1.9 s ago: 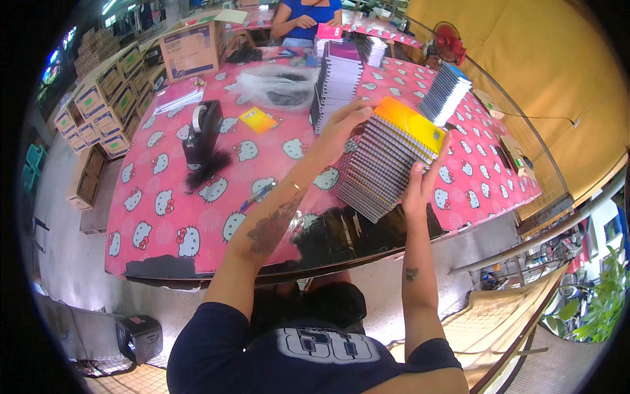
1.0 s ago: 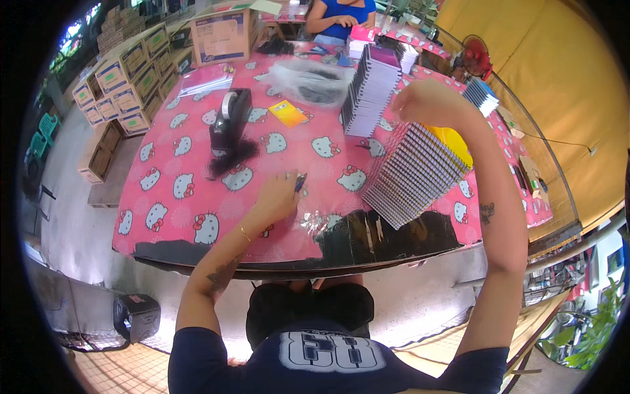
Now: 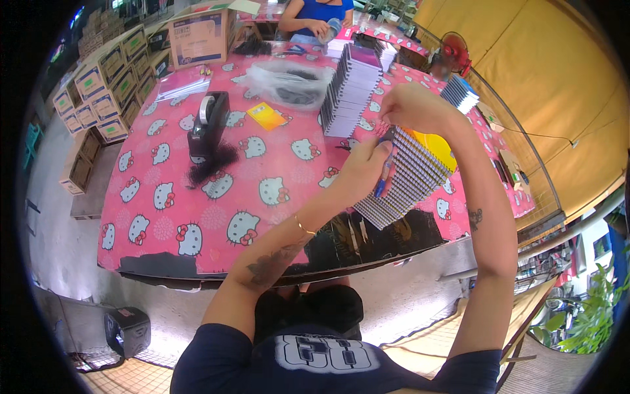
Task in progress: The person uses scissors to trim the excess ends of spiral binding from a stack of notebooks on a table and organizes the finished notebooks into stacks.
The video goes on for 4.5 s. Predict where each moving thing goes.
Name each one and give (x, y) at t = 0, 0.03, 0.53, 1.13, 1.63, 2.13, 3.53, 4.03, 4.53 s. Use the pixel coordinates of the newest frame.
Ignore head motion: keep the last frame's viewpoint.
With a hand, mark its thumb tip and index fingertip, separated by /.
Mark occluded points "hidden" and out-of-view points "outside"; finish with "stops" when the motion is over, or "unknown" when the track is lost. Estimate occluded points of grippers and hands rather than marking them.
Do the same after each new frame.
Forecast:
blue-handled scissors: (387, 161) (387, 161) (383, 166) (378, 177) (372, 176) (370, 182) (362, 189) (357, 195) (357, 196)
left hand: (391, 148)/(396, 157) (392, 151)/(396, 160) (387, 146)/(392, 157) (386, 159)/(393, 168) (386, 159)/(390, 169) (383, 163)/(387, 175) (377, 168)/(381, 181) (374, 174)/(376, 185) (373, 178)/(375, 186)
right hand: (391, 119)/(387, 116) (391, 118)/(387, 115) (387, 121)/(385, 117) (378, 104)/(375, 103) (383, 128)/(388, 121) (382, 122)/(386, 119) (374, 143)/(379, 135) (374, 144)/(377, 140) (373, 146)/(373, 146)

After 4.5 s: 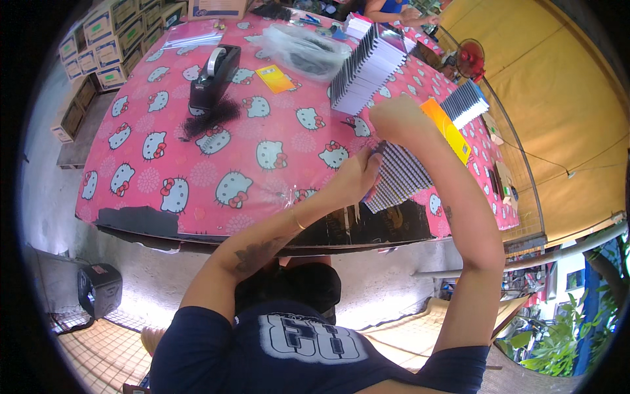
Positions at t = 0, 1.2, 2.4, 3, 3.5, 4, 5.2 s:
blue-handled scissors: (376, 169) (366, 172) (363, 174) (357, 183) stops
left hand: (378, 157)/(378, 166) (370, 159)/(371, 168) (366, 171)/(366, 181) (361, 175)/(361, 185) (361, 179)/(360, 187) stops
right hand: (384, 126)/(384, 126) (368, 128)/(368, 124) (369, 136)/(367, 133) (366, 142)/(364, 137) (364, 145)/(362, 139) (362, 154)/(359, 142) (356, 156)/(354, 144)

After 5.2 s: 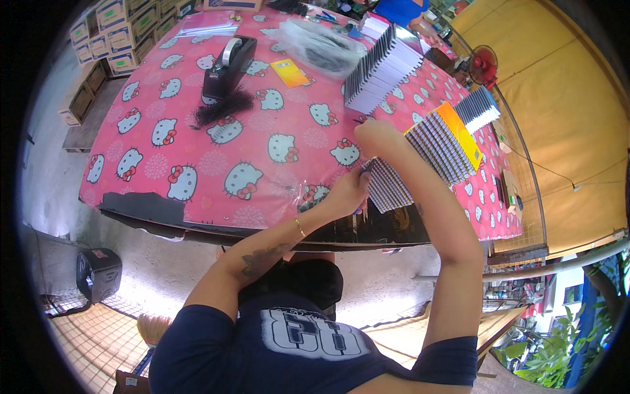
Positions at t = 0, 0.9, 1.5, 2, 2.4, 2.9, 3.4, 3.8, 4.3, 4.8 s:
blue-handled scissors: (363, 181) (360, 182) (358, 183) (356, 186) (355, 190) stops
left hand: (369, 176)/(367, 188) (365, 176)/(363, 186) (363, 178)/(360, 189) (360, 179)/(357, 190) (359, 182)/(357, 192) (356, 182)/(355, 193) stops
right hand: (368, 155)/(366, 143) (369, 158)/(367, 145) (367, 155)/(362, 148) (363, 155)/(362, 149) (363, 155)/(359, 149) (362, 158)/(356, 151) (359, 161)/(355, 153) (359, 158)/(354, 154) (354, 162)/(350, 155) (354, 166)/(350, 157)

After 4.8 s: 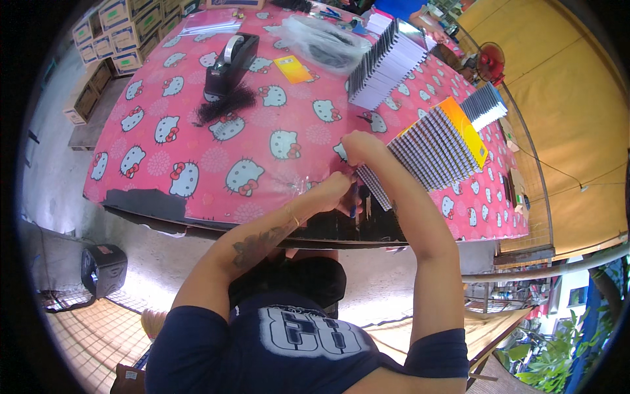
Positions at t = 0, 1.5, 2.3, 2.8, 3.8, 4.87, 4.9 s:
blue-handled scissors: (353, 190) (297, 186) (297, 186) (297, 186) (406, 131) stops
clump of black spiral binding trimmings: hidden (308, 138) (305, 118) (329, 31) hidden hidden hidden
left hand: (355, 176)/(357, 189) (271, 130)/(276, 125) (294, 117)/(295, 106) (275, 125)/(276, 120) (389, 124)/(398, 126) (397, 133)/(403, 129) (401, 136)/(402, 123)
right hand: (357, 162)/(353, 153) (311, 123)/(308, 125) (311, 103)/(304, 103) (350, 14)/(341, 21) (440, 124)/(436, 85) (430, 132)/(430, 108) (430, 132)/(430, 109)

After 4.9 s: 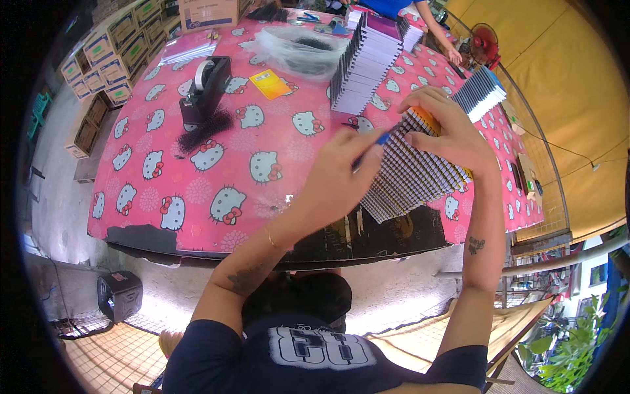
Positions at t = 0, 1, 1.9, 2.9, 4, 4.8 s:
blue-handled scissors: (380, 142) (375, 163) (377, 154) (368, 171) (366, 163) (366, 174)
left hand: (374, 148)/(377, 132) (363, 154)/(377, 152) (374, 163)/(370, 147) (353, 155)/(367, 164) (363, 167)/(363, 150) (351, 166)/(366, 173)

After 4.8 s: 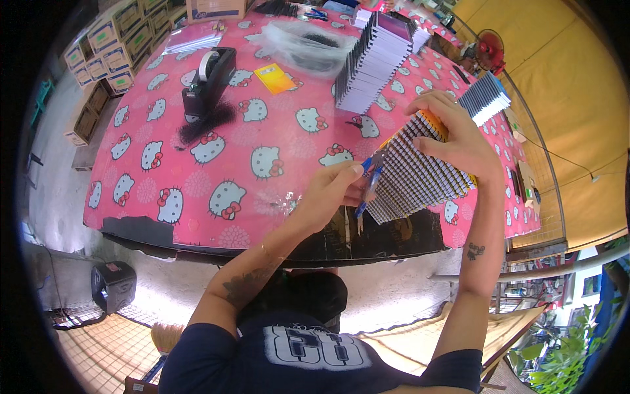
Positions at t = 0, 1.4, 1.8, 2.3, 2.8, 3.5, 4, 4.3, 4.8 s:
blue-handled scissors: (371, 175) (358, 180) (356, 175) (353, 180) (351, 192) (349, 192) stops
left hand: (355, 166)/(370, 173) (352, 177)/(361, 171) (350, 177)/(357, 177) (353, 185)/(355, 174) (345, 183)/(356, 183) (339, 181)/(348, 186) (342, 186)/(352, 186) (348, 189)/(344, 171) (346, 193)/(341, 180)

